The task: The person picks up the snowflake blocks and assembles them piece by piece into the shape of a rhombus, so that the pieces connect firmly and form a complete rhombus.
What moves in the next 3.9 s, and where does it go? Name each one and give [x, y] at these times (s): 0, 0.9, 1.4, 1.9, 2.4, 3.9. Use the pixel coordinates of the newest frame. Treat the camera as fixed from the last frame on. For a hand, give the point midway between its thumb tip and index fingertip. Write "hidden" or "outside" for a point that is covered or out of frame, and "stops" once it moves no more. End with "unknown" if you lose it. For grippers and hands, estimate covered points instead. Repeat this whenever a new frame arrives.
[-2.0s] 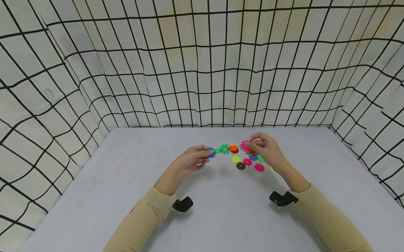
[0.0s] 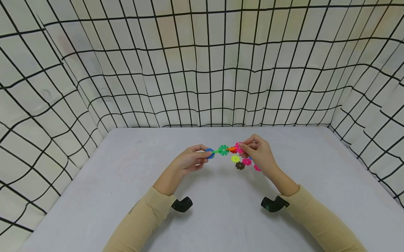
chain of interlocked snowflake blocks: [223, 150] [224, 152] [225, 153] [225, 151] [220, 157] [213, 160]
bright pink snowflake block: [239, 148] [238, 149] [240, 149] [239, 147] [233, 149] [223, 149]
left hand: [202, 153] [203, 155] [204, 155] [206, 154] [212, 151] [211, 150]
right hand: [233, 145] [233, 146] [233, 146] [232, 144] [226, 146] [226, 142]

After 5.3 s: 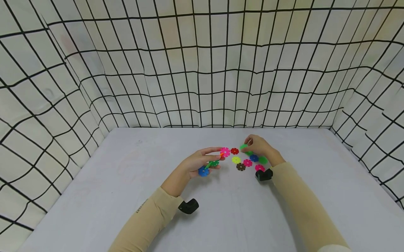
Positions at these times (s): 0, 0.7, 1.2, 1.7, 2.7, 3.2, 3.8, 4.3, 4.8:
chain of interlocked snowflake blocks: [215, 162] [215, 162] [216, 163] [217, 164] [217, 164] [218, 161] [219, 158] [222, 153] [223, 152]
light green snowflake block: [244, 147] [245, 143] [242, 140] [237, 141] [233, 144] [232, 145] [229, 145] [231, 144] [231, 143]
right hand: [235, 148] [238, 140] [234, 138] [230, 137] [226, 142] [224, 144] [222, 145] [225, 144] [226, 143]

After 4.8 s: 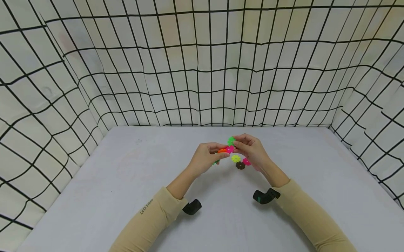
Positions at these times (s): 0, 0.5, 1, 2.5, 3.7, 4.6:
light green snowflake block: hidden hidden hidden [248, 151] [249, 149] [243, 139]
right hand: [226, 142] [225, 142] [225, 140] [240, 149] [239, 149] [233, 137]

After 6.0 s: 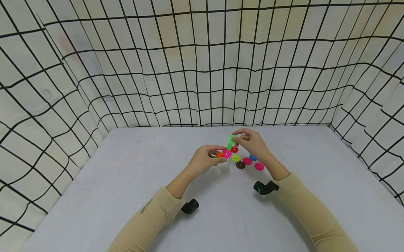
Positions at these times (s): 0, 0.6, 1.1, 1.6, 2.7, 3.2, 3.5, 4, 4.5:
right hand: [224, 136] [224, 137] [224, 139] [224, 139] [238, 138] [243, 142] [245, 147] [248, 149] [249, 148]

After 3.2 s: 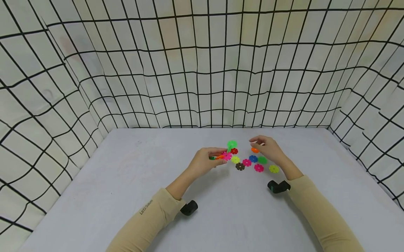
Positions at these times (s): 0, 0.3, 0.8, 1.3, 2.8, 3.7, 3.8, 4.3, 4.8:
orange snowflake block: [255, 150] [255, 148] [256, 149] [255, 149] [250, 135] [241, 135] [240, 136] stops
right hand: [242, 143] [244, 148] [248, 150] [248, 149] [244, 134] [234, 134] [233, 135] stops

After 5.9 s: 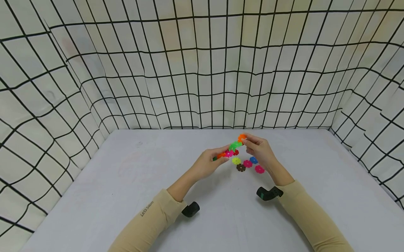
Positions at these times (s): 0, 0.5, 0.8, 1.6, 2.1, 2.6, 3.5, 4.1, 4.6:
chain of interlocked snowflake blocks: [225, 154] [227, 153] [227, 154] [226, 153] [226, 155] [226, 154] [228, 148] [228, 149] [233, 165]
bright pink snowflake block: [229, 153] [230, 153] [230, 153] [230, 153] [230, 153] [230, 153] [231, 145] [231, 147] [237, 165]
light green snowflake block: [233, 148] [234, 148] [234, 148] [233, 147] [233, 147] [233, 146] [233, 137] [235, 138] [245, 161]
light green snowflake block: [237, 144] [239, 145] [239, 144] [237, 143] [238, 142] [236, 141] [234, 132] [237, 132] [251, 157]
orange snowflake block: [242, 139] [243, 139] [244, 139] [242, 137] [243, 135] [240, 134] [237, 125] [242, 125] [259, 154]
left hand: [222, 152] [223, 152] [223, 152] [222, 152] [221, 157] [219, 156] [215, 153] [212, 152] [210, 157]
right hand: [235, 137] [234, 138] [234, 138] [234, 138] [234, 137] [235, 135] [234, 158] [236, 163] [237, 163]

